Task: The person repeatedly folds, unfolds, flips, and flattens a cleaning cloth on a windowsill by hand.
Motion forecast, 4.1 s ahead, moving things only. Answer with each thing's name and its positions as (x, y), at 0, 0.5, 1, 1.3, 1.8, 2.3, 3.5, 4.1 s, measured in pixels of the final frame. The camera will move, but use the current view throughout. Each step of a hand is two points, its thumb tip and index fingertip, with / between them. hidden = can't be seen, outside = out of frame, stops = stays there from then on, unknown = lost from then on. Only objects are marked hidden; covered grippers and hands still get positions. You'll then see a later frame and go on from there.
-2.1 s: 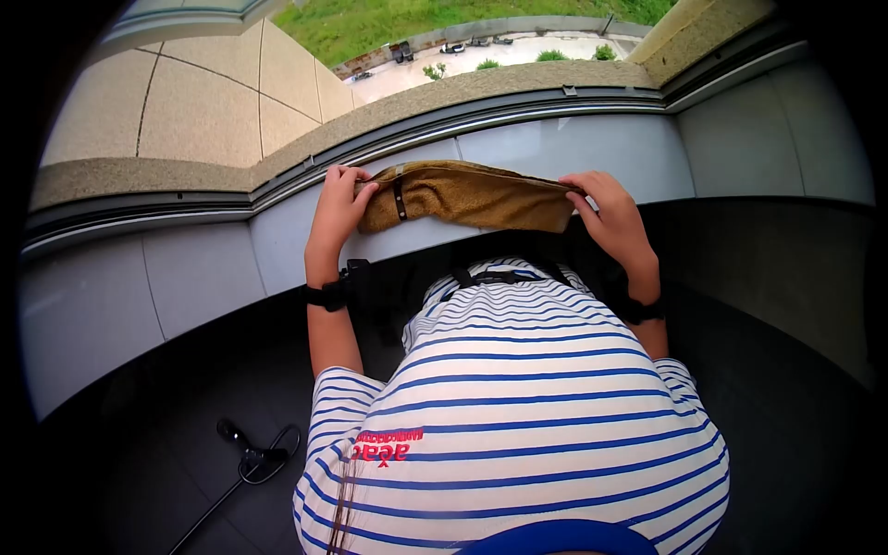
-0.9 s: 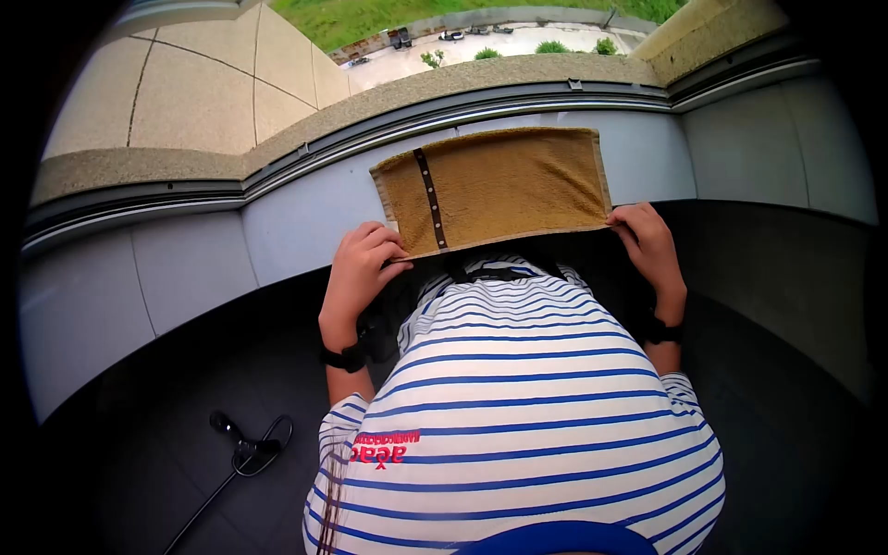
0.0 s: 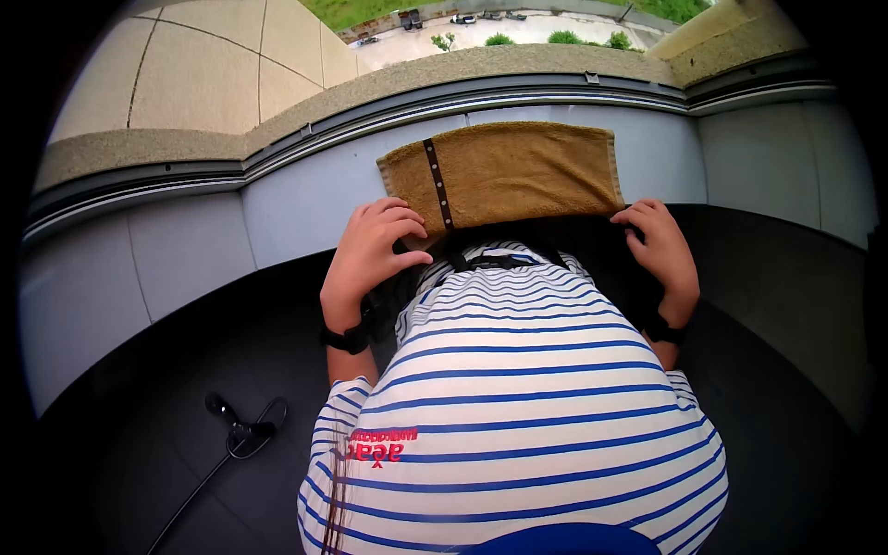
left hand: (421, 256)/(416, 242) (454, 213)/(453, 206) (458, 210)/(456, 199) (464, 211)/(464, 178) (467, 212)/(469, 176) (468, 213)/(469, 176) (475, 206)/(475, 180) (472, 209)/(481, 177)
right hand: (628, 232)/(618, 220) (513, 226)/(497, 212) (466, 209)/(463, 200) (471, 201)/(464, 197) (479, 186)/(474, 187) (500, 177)/(495, 178) (489, 198)/(499, 192) (499, 206)/(519, 212)

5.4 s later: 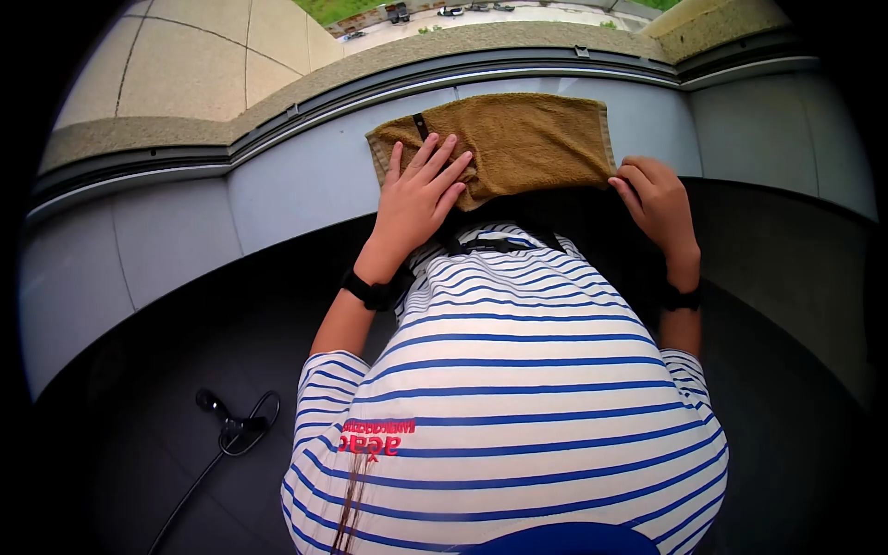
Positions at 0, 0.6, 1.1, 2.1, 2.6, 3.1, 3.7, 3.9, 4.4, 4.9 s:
brown cleaning cloth with dark stripe: (499, 146) (485, 141) (481, 139) (484, 147) stops
left hand: (460, 185)/(468, 153) (450, 192)/(448, 172) (449, 187)/(446, 178) (459, 177)/(448, 134) (461, 158)/(461, 145) (461, 157)/(461, 143) (443, 158)/(440, 151) (442, 158)/(438, 150) (452, 166)/(449, 153) (457, 166)/(454, 155)
right hand: (613, 178)/(623, 172) (481, 189)/(473, 173) (469, 182)/(465, 172) (483, 133)/(469, 133) (482, 148)/(469, 148) (489, 150)/(475, 153) (473, 153)/(457, 150) (470, 153)/(454, 150) (475, 156)/(463, 155) (476, 161)/(465, 158)

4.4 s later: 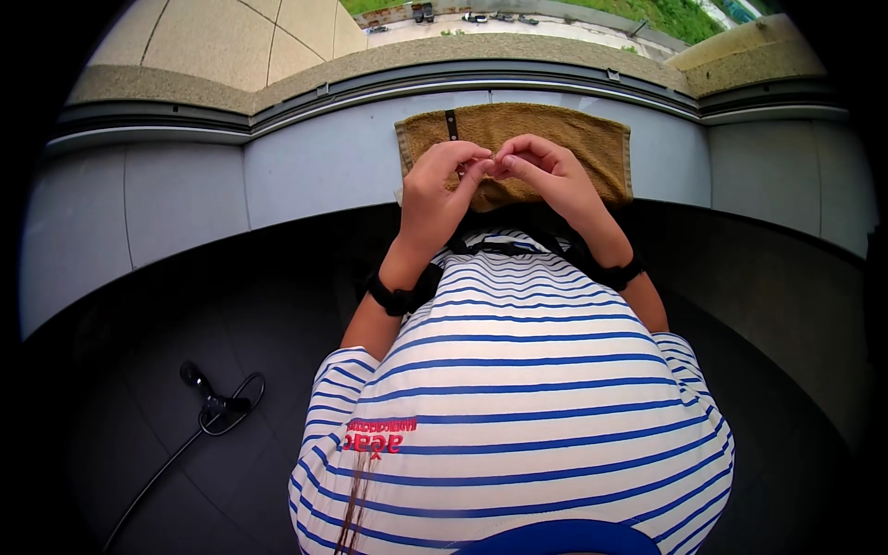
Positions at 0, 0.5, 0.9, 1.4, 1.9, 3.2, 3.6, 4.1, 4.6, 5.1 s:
brown cleaning cloth with dark stripe: (513, 153) (513, 153) (513, 153) (513, 153) (513, 153) (518, 132) (510, 138) (504, 143) (506, 146) (543, 45)
left hand: (483, 165)/(482, 153) (487, 166)/(486, 155) (482, 159)/(478, 155) (315, 227)/(316, 242) (334, 228)/(330, 238) (495, 169)/(496, 129) (409, 149)/(406, 130) (381, 141)/(367, 128) (364, 135)/(359, 133) (336, 102)/(329, 94)
right hand: (506, 159)/(493, 156) (506, 164)/(495, 160) (525, 152)/(510, 145) (584, 140)/(571, 139) (553, 153)/(550, 136) (523, 140)/(529, 97) (552, 143)/(550, 115) (599, 99)/(598, 89) (624, 109)/(623, 103) (699, 110)/(701, 99)

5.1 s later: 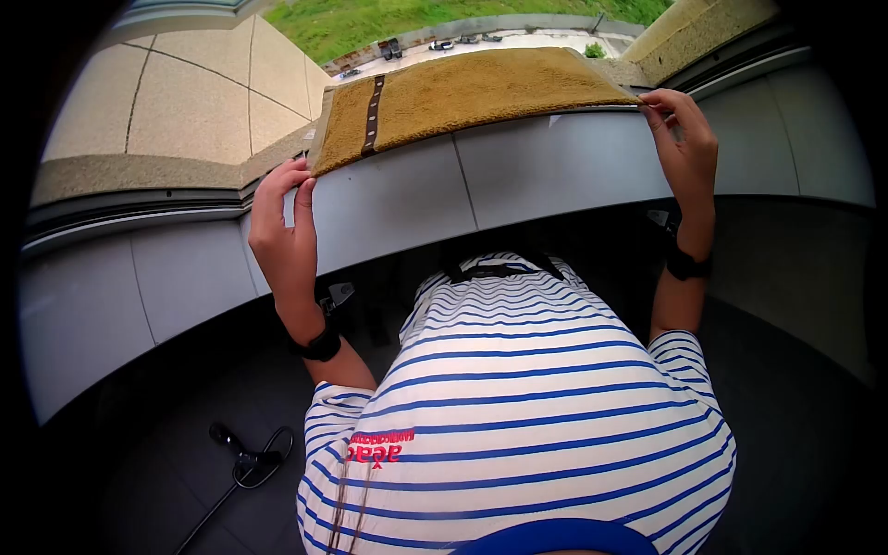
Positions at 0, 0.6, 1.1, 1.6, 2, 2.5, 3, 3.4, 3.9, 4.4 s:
brown cleaning cloth with dark stripe: (472, 92) (494, 194) (491, 166) (489, 163) (616, 144) (616, 175) (613, 137) (617, 142) (615, 153) (602, 153)
left hand: (308, 180)/(300, 174) (389, 270)/(386, 265) (375, 170)/(359, 136) (451, 194)/(441, 158) (570, 195)/(576, 160) (572, 187)/(577, 159) (582, 146)/(576, 119) (582, 145)/(570, 113) (577, 166)/(572, 133) (573, 176)/(566, 143)
right hand: (647, 104)/(645, 92) (628, 225)/(627, 217) (604, 127)/(605, 104) (491, 181)/(480, 148) (629, 150)/(624, 125) (625, 182)/(620, 155) (613, 136)/(614, 113) (619, 144)/(621, 122) (621, 160)/(622, 135) (619, 156)/(616, 130)

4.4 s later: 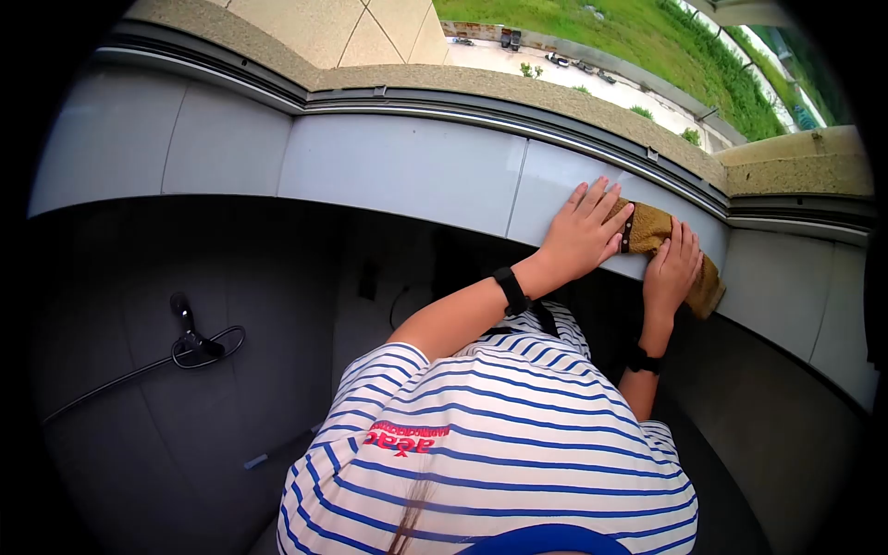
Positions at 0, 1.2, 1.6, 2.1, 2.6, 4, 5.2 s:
brown cleaning cloth with dark stripe: (652, 232) (438, 169) (447, 161) (435, 164) (432, 164) (468, 130) (374, 118)
left hand: (616, 238)/(626, 205) (386, 178)/(396, 149) (394, 163)/(404, 135) (383, 175)/(396, 147) (380, 173)/(394, 149) (435, 126)/(445, 98) (353, 135)/(357, 103)
right hand: (666, 242)/(675, 218) (421, 157)/(416, 144) (422, 136)/(419, 125) (415, 150)/(413, 140) (411, 145)/(419, 136) (551, 156)/(562, 123) (400, 142)/(387, 111)

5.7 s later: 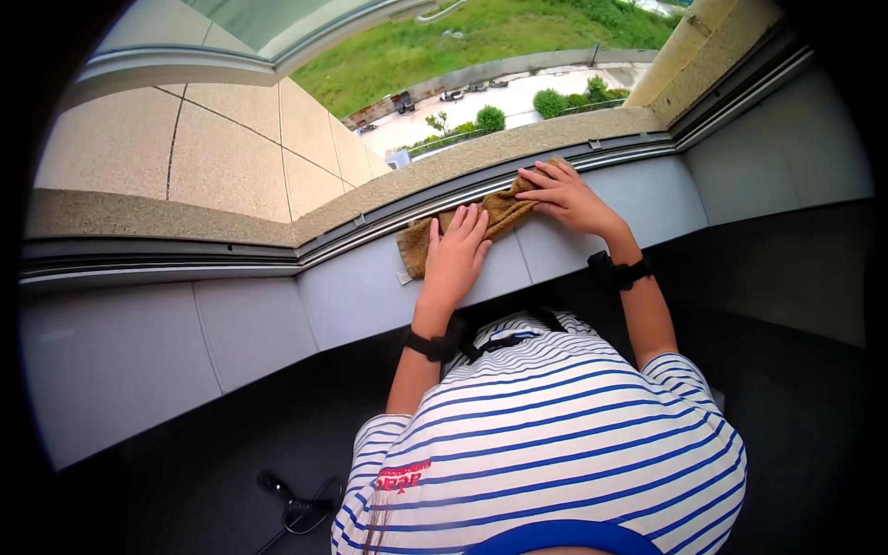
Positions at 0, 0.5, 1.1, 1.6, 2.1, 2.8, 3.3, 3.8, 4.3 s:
brown cleaning cloth with dark stripe: (493, 215) (618, 178) (624, 218) (614, 220) (651, 179) (637, 210) (627, 212) (659, 221) (654, 222)
left hand: (487, 244)/(484, 213) (607, 217)/(611, 186) (563, 238)/(566, 217) (543, 220)/(539, 214) (556, 188)/(559, 182) (565, 200)/(567, 189) (600, 233)/(578, 239) (649, 244)/(629, 241) (649, 253)/(637, 239)
right hand: (536, 206)/(519, 196) (655, 171)/(646, 160) (680, 214)/(678, 195) (669, 198)/(672, 188) (731, 179)/(733, 177) (697, 192)/(698, 183) (632, 209)/(644, 217) (682, 216)/(684, 233) (684, 213)/(683, 232)

